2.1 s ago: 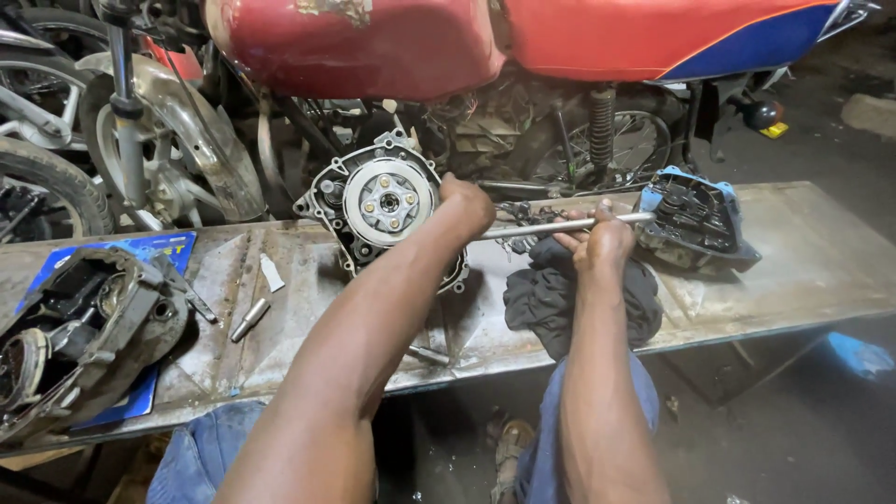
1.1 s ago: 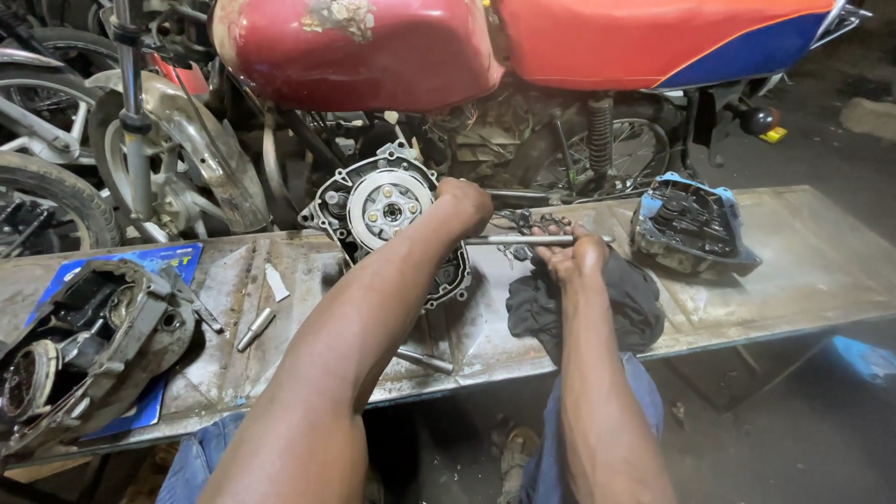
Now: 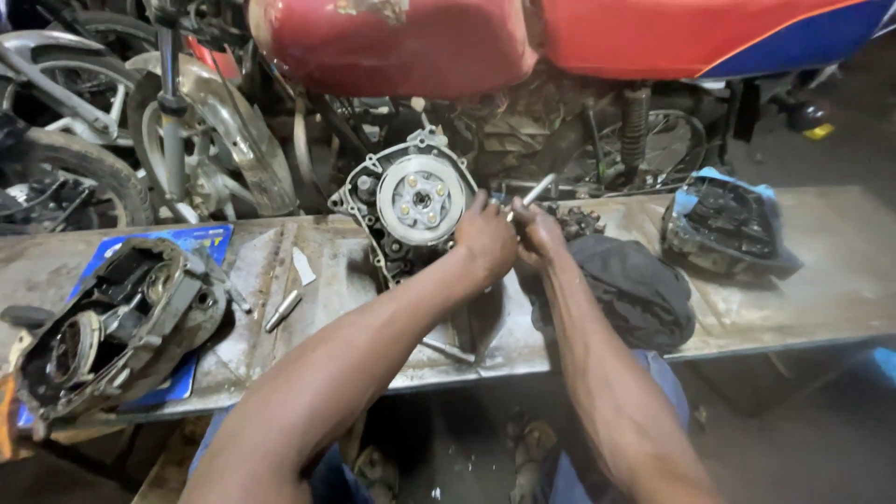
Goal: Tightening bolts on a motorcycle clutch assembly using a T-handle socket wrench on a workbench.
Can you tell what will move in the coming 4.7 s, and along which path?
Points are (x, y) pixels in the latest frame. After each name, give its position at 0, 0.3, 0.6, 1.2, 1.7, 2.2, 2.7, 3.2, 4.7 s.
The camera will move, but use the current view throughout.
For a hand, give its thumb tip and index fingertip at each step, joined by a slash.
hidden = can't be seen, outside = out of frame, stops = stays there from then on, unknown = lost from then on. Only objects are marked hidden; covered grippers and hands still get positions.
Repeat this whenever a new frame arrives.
three-way socket wrench: (448, 350) (448, 350) (448, 350) (438, 342) (414, 367) (475, 315) (504, 227) (491, 186) (509, 184)
engine crankcase with clutch assembly: (416, 213) (415, 209) (422, 204) (426, 219) stops
left hand: (512, 236)/(503, 231) (514, 238)/(509, 220) (511, 250)/(508, 233) (533, 257)/(528, 239) (403, 286)/(400, 287) (435, 263)/(421, 274) (432, 194)/(422, 173) (425, 155)/(412, 182) (427, 158)/(413, 178)
right hand: (517, 202)/(513, 202) (514, 201)/(510, 206) (512, 210)/(512, 228) (418, 344)/(419, 338) (420, 371)/(429, 362) (462, 295)/(450, 293) (526, 244)/(518, 240) (481, 206)/(498, 212) (525, 181)/(532, 197)

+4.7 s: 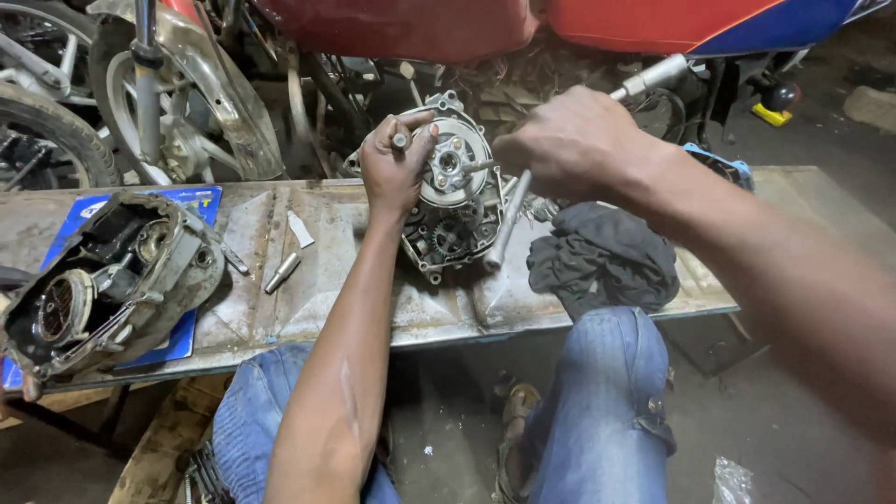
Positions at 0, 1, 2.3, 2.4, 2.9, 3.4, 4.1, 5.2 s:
three-way socket wrench: (543, 148) (432, 118) (455, 139) (454, 141) (455, 142) (455, 145) (485, 174) (539, 178)
L-shaped metal bar: hidden (507, 185) (547, 176) (550, 184) (541, 200) (530, 204) (527, 204) (560, 224)
left hand: (433, 126)/(418, 146) (446, 131)/(452, 157) (455, 143)/(451, 165) (457, 145)/(453, 163) (455, 144)/(454, 163) (458, 147)/(458, 164) (477, 158)/(468, 173) (448, 189)/(433, 134)
right hand: (535, 152)/(543, 168) (510, 159)/(517, 157) (584, 157)/(581, 178) (588, 185)/(589, 189) (567, 221)/(559, 210) (552, 219)/(548, 216) (539, 209)/(545, 183) (539, 184)/(540, 186)

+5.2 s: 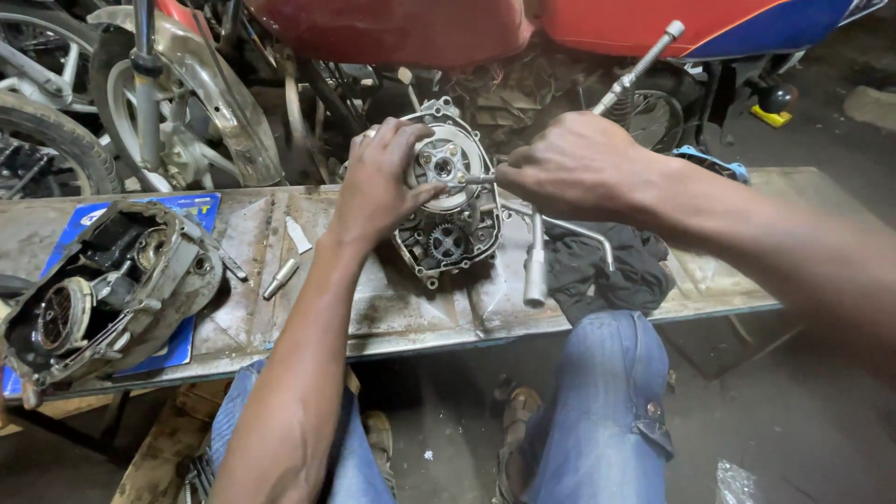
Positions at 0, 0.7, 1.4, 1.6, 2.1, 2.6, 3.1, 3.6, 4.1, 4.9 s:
three-way socket wrench: (538, 176) (525, 156) (518, 159) (513, 163) (441, 166) (451, 143) (429, 131) (424, 128) (426, 128) (432, 138)
L-shaped metal bar: (563, 224) (563, 224) (563, 224) (563, 224) (563, 224) (563, 224) (532, 207) (515, 199) (502, 192) (544, 213)
left hand: (448, 188)/(432, 133) (403, 123)/(399, 154) (401, 121)/(399, 152) (399, 122)/(401, 149) (396, 118)/(417, 139) (431, 175)/(430, 145) (446, 150)/(425, 163) (444, 154)/(420, 164) (439, 154)/(420, 167) (444, 150)/(431, 160)
right hand: (538, 182)/(539, 184) (516, 179)/(517, 171) (511, 181)/(514, 172) (489, 167)/(502, 180) (427, 175)/(439, 188) (426, 144)/(428, 154) (538, 208)/(545, 196) (522, 212)/(523, 211) (499, 206)/(497, 202) (495, 96)/(466, 54)

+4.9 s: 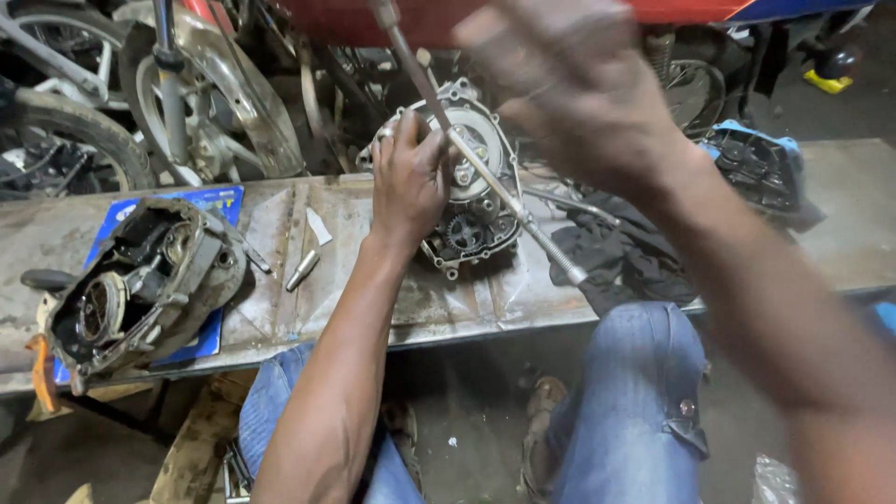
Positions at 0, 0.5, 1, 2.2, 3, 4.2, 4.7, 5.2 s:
three-way socket wrench: (448, 130) (454, 133) (474, 139) (473, 151) (507, 164) (577, 154) (558, 148) (547, 154)
engine crankcase with clutch assembly: (455, 182) (450, 195) (452, 190) (460, 199) (432, 176) (467, 181) stops
left hand: (459, 144)/(447, 153) (438, 168)/(412, 102) (398, 119)/(428, 141) (398, 117)/(423, 141) (410, 226)/(418, 233) (438, 125)/(439, 164) (427, 127)/(433, 167) (421, 124)/(435, 169)
right hand: (514, 84)/(481, 41) (433, 150)/(490, 145) (456, 149)/(499, 149) (446, 132)/(487, 173) (493, 227)/(505, 228) (553, 155)/(557, 156) (536, 171)/(560, 149) (514, 159)/(556, 156)

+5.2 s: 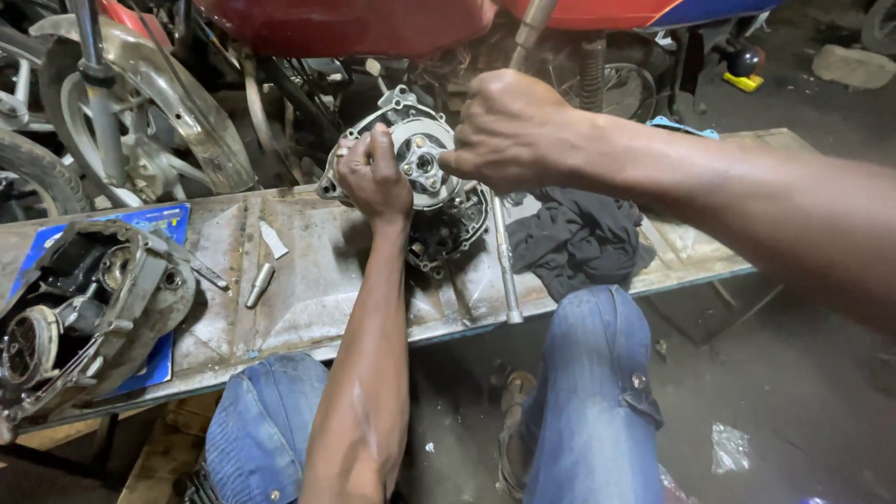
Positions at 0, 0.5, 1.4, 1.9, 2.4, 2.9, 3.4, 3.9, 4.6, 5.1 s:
three-way socket wrench: (493, 151) (486, 154) (497, 150) (497, 149) (498, 150) (500, 147) (499, 129) (480, 131) (470, 111) (466, 120)
left hand: (372, 129)/(389, 172) (364, 129)/(386, 169) (369, 128)/(377, 176) (370, 131)/(385, 173) (368, 132)/(386, 173) (367, 126)/(396, 156) (369, 126)/(384, 169) (371, 126)/(388, 167) (373, 119)/(394, 156) (368, 121)/(399, 128)
right hand: (463, 157)/(500, 152) (459, 148)/(499, 162) (476, 143)/(496, 155) (452, 138)/(504, 161) (460, 131)/(505, 164) (469, 123)/(506, 158) (460, 134)/(502, 139) (463, 142)/(474, 145) (433, 115)/(475, 126) (433, 112)/(466, 130)

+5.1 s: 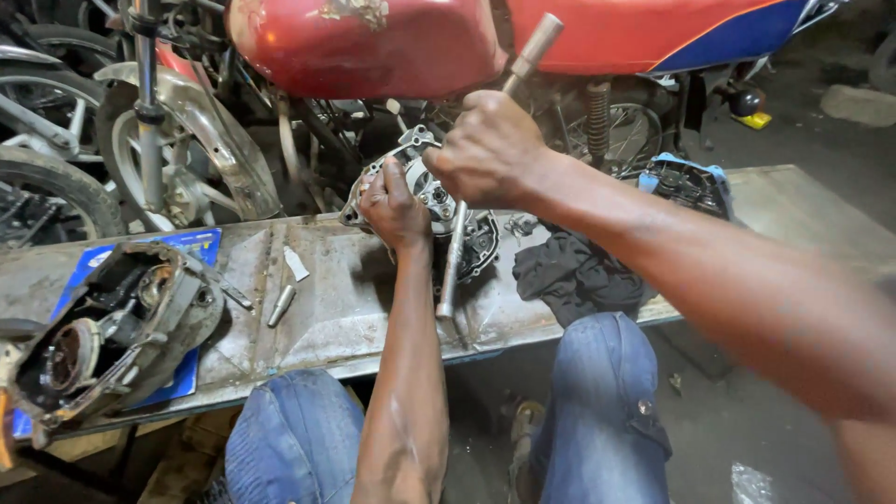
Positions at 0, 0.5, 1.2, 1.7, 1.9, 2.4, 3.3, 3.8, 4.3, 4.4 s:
three-way socket wrench: (470, 162) (470, 165) (476, 158) (515, 203) (508, 205) (493, 212) (501, 208) (502, 213) (534, 219) (534, 217)
left hand: (384, 162)/(412, 168) (383, 161)/(406, 194) (388, 164)/(400, 168) (405, 167)/(401, 202) (407, 166)/(402, 203) (403, 169)/(399, 206) (393, 167)/(410, 198) (393, 170)/(413, 196) (393, 168)/(405, 203) (394, 169)/(408, 205)
right hand: (442, 155)/(471, 171) (448, 148)/(469, 168) (469, 145)/(470, 162) (475, 218)/(497, 207) (473, 218)/(495, 211) (468, 223)/(482, 224) (476, 207)/(499, 215) (470, 210)/(497, 218) (498, 221)/(530, 222) (492, 220)/(529, 217)

